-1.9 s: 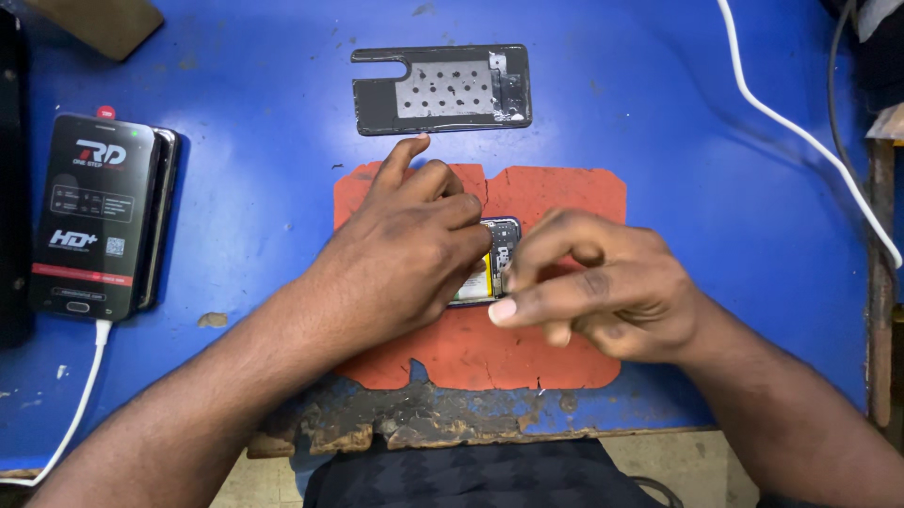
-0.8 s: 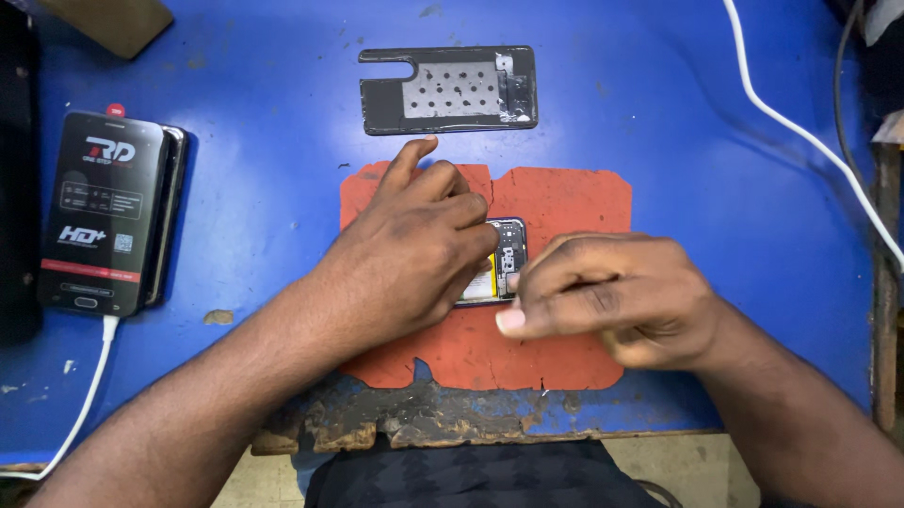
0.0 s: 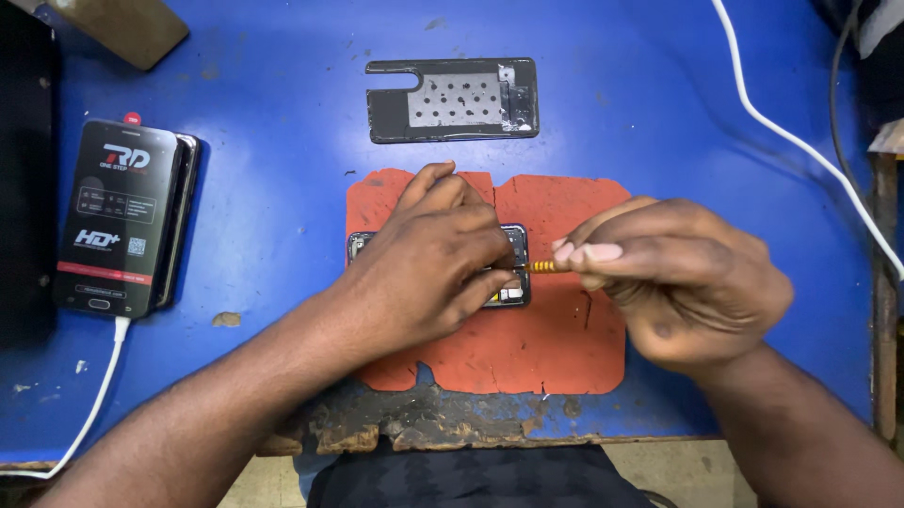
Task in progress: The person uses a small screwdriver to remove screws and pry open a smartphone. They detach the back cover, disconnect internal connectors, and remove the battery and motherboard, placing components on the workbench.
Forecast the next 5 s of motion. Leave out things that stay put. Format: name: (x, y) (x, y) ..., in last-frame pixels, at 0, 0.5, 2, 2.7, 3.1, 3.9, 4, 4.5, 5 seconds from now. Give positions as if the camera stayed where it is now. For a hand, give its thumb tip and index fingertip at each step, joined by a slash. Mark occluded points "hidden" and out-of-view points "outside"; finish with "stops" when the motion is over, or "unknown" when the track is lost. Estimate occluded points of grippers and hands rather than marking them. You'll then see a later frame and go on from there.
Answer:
opened smartphone with exposed battery: (439, 268) (439, 268) (426, 273) (429, 275) (435, 272) (442, 267) (444, 267) (467, 256) (469, 265)
small gold screwdriver: (565, 265) (645, 198) hidden (564, 236) (564, 236) (577, 231) (595, 219) (606, 188) (596, 193)
narrow phone speaker module: (517, 262) (517, 262) (507, 264) (514, 267) (578, 135) (572, 143) stops
left hand: (503, 283)/(500, 259) (453, 97)/(448, 98) (487, 324)/(464, 227) (488, 320)/(473, 232) (490, 327)/(478, 227) (489, 324)/(486, 225) (490, 324)/(489, 223) (521, 317)/(519, 215) (424, 153)/(417, 144)
right hand: (583, 257)/(606, 243) (638, 199)/(679, 174) (510, 299)/(522, 228) (531, 297)/(549, 258) (599, 156)/(583, 129) (559, 240)/(550, 201) (571, 221)/(559, 186) (594, 184)/(593, 151) (499, 317)/(481, 234)

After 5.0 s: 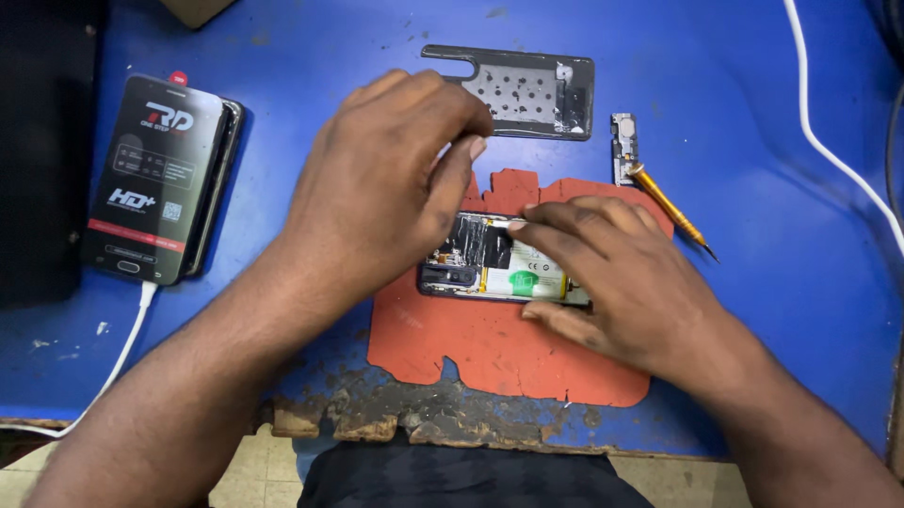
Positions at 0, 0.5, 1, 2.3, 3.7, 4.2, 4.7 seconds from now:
opened smartphone with exposed battery: (513, 262) (524, 264) (524, 267) (527, 263) (527, 264) (528, 266) (535, 262)
silver motherboard cover with black flap: (469, 243) (486, 260) (493, 260) (476, 151) (444, 95) (445, 90) (437, 90)
left hand: (479, 145)/(474, 135) (475, 309)/(515, 221) (490, 255)/(517, 237) (459, 125)/(455, 119) (422, 90)/(418, 53) (420, 74)/(413, 56) (462, 218)/(459, 194)
right hand: (530, 317)/(521, 231) (569, 310)/(564, 218) (570, 317)/(555, 228) (566, 313)/(555, 229) (563, 310)/(552, 234) (559, 316)/(551, 236) (570, 309)/(566, 220)

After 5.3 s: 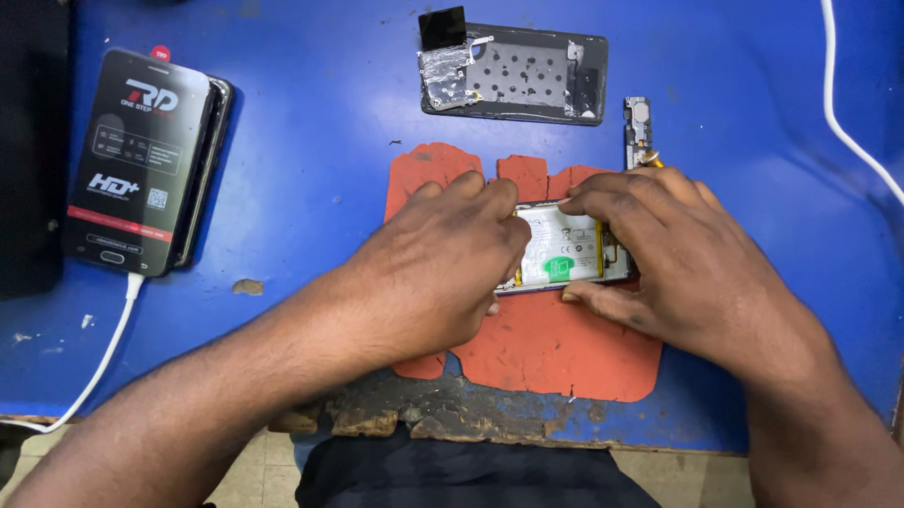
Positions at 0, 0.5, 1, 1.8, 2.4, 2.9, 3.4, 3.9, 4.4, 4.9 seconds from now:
opened smartphone with exposed battery: (540, 247) (540, 248) (541, 249) (551, 250) (558, 250) (560, 257) (577, 261) stops
left hand: (482, 288)/(500, 256) (477, 290)/(496, 247) (489, 295)/(507, 284) (453, 93)/(467, 42) (464, 104)/(487, 94) (482, 130)/(499, 118) (499, 202)/(508, 192) (484, 193)/(484, 188) (486, 245)/(500, 255) (479, 259)/(493, 254)
right hand: (577, 299)/(580, 202) (579, 299)/(581, 203) (581, 298)/(583, 202) (585, 302)/(590, 208) (591, 304)/(595, 215) (580, 318)/(587, 218) (593, 315)/(593, 219) (591, 319)/(595, 224) (590, 319)/(593, 229) (588, 321)/(588, 229)

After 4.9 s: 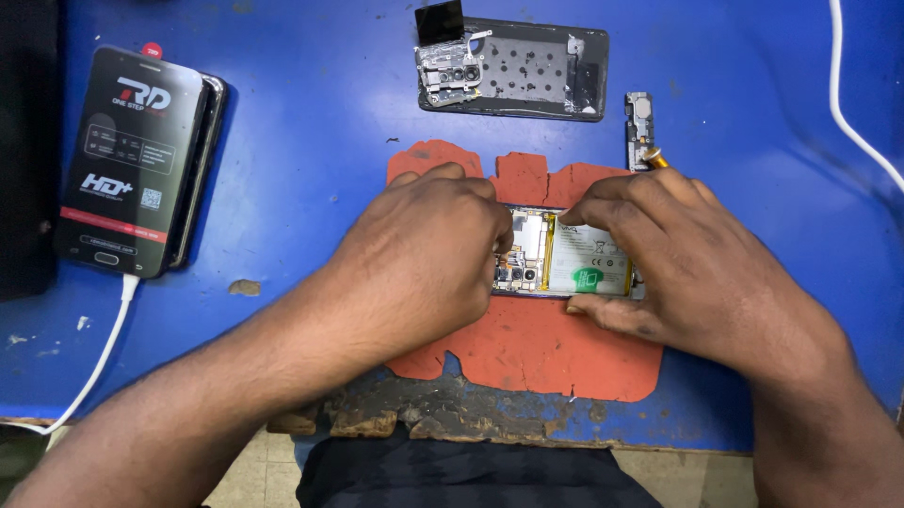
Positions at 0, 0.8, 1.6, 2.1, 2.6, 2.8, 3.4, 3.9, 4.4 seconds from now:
small camera module with orange flex cable: (503, 264) (503, 264) (503, 264) (503, 264) (503, 264) (503, 264) (503, 264) (506, 266) (501, 214)
left hand: (474, 253)/(488, 248) (472, 254)/(487, 241) (473, 242)/(485, 239) (477, 238)/(489, 236) (467, 251)/(484, 239) (467, 249)/(485, 239) (469, 251)/(488, 244) (473, 270)/(498, 266) (486, 263)/(527, 249)
right hand: (584, 314)/(584, 221) (581, 316)/(584, 224) (582, 315)/(579, 221) (581, 313)/(576, 220) (575, 251)/(572, 238) (586, 238)/(581, 229) (578, 243)/(576, 229) (572, 248)/(574, 229) (572, 252)/(571, 227)

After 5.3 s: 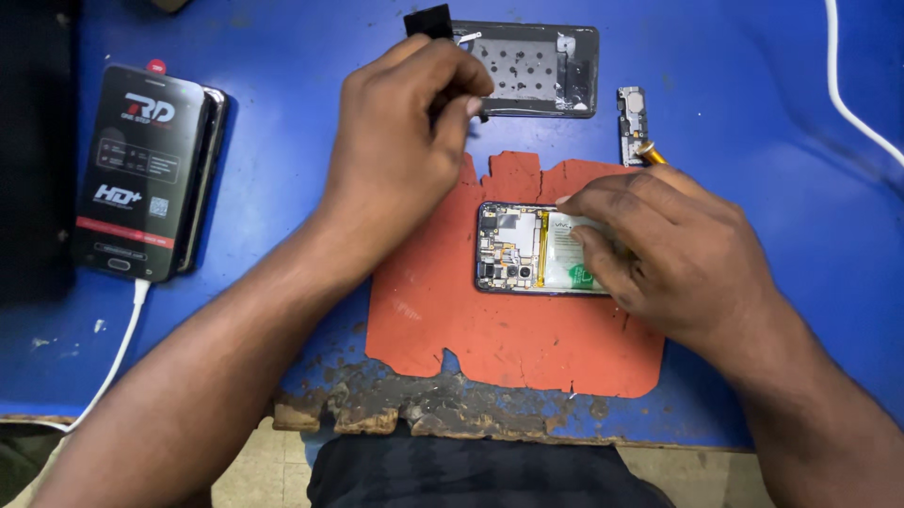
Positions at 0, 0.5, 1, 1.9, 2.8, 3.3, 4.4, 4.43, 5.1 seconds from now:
small gold screwdriver: (655, 159) (655, 159) (655, 159) (682, 176) (568, 209) (513, 202) (681, 152) (675, 149) (590, 225)
small camera module with orange flex cable: (482, 111) (519, 86) (513, 79) stops
left hand: (464, 97)/(475, 86) (493, 73)/(512, 66) (457, 110)/(470, 105) (489, 310)/(498, 192) (477, 309)/(490, 194) (480, 304)/(489, 197) (496, 311)/(499, 196) (498, 311)/(501, 196) (506, 310)/(506, 198)
right hand: (581, 232)/(577, 207) (579, 246)/(581, 204) (560, 308)/(560, 204) (685, 196)/(694, 124) (592, 227)/(579, 211) (539, 239)/(545, 203) (746, 122)/(683, 161) (744, 129)/(682, 164) (585, 242)/(589, 223)

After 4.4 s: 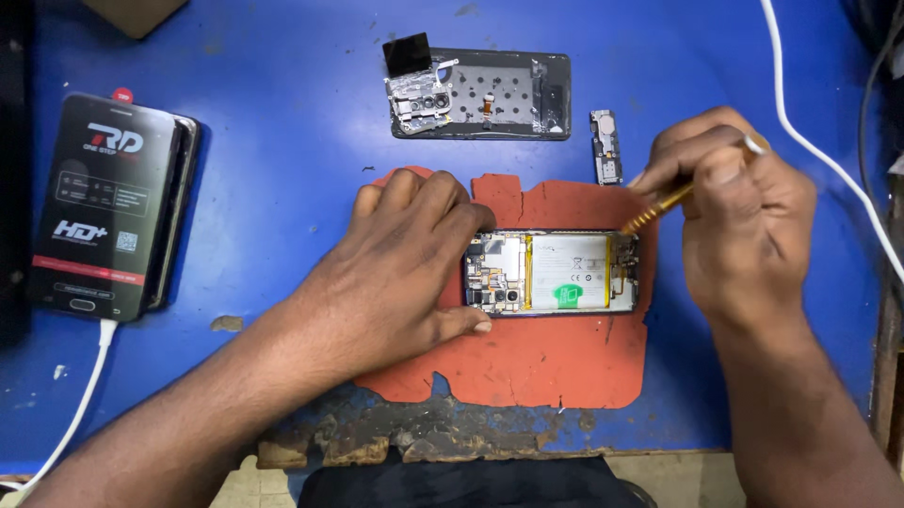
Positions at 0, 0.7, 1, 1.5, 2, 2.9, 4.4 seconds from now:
small gold screwdriver: (675, 198) (592, 263) (585, 268) (569, 276) (609, 217) (554, 274) (554, 269)
left hand: (485, 335)/(482, 222) (492, 334)/(487, 224) (489, 336)/(486, 227) (488, 334)/(496, 233) (493, 335)/(505, 222) (475, 333)/(495, 226) (472, 329)/(496, 227)
right hand: (711, 164)/(653, 191) (567, 265)/(571, 248) (562, 276)/(561, 256) (557, 281)/(545, 268) (588, 223)/(608, 187) (564, 273)/(529, 254) (560, 276)/(529, 257)

